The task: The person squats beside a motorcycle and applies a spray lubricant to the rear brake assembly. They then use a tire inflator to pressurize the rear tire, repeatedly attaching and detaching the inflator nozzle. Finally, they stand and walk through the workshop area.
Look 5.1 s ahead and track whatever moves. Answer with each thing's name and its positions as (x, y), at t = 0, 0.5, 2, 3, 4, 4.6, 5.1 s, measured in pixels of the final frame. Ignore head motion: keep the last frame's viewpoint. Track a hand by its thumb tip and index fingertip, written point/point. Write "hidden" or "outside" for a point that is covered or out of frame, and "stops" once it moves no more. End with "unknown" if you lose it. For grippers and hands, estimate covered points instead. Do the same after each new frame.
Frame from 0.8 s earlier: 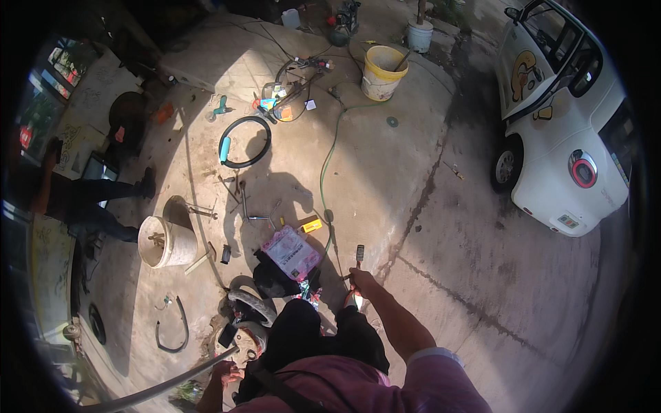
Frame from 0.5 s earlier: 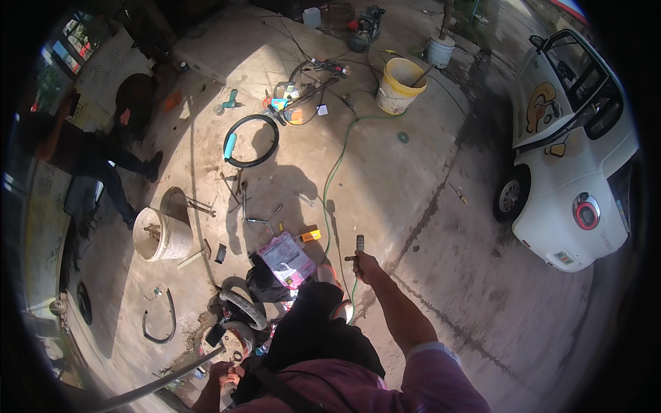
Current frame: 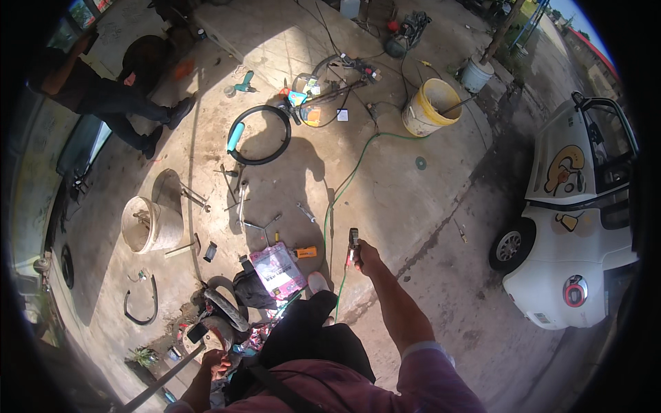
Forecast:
red-handled tire inflator with gauge and hose: (353, 249) (356, 211) (296, 184) stops
left hand: (224, 352)/(225, 355) (239, 348)/(241, 350) (289, 343)/(288, 343) (310, 333)/(312, 335) (398, 397)/(400, 394) (418, 398)/(418, 396) (396, 402)/(396, 400)
right hand: (359, 239)/(353, 248) (348, 192)/(348, 201) (384, 173)/(392, 179) (436, 210)/(440, 208) (398, 227)/(401, 227) (406, 281)/(409, 280) (457, 291)/(459, 289)

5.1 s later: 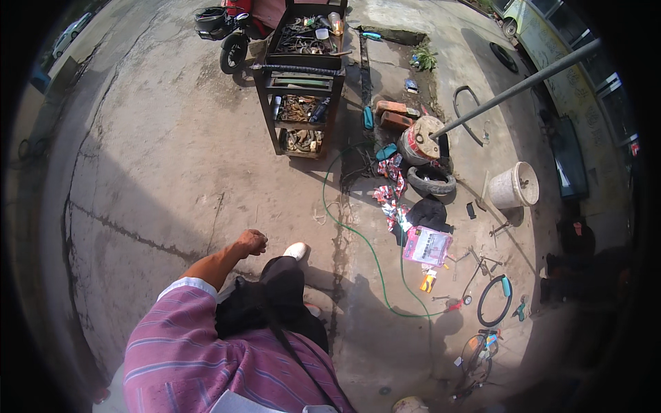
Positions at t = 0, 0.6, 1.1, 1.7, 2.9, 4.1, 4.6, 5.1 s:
left hand: (266, 239)/(265, 241) (272, 195)/(273, 198) (252, 216)/(251, 216) (299, 251)/(299, 250) (435, 293)/(434, 292) (467, 374)/(464, 372) (477, 396)/(474, 394) (478, 396)/(476, 395)
right hand: (341, 378)/(339, 379) (331, 358)/(333, 357) (330, 366)/(325, 371) (296, 393)/(294, 394) (334, 398)/(333, 398) outside outside outside

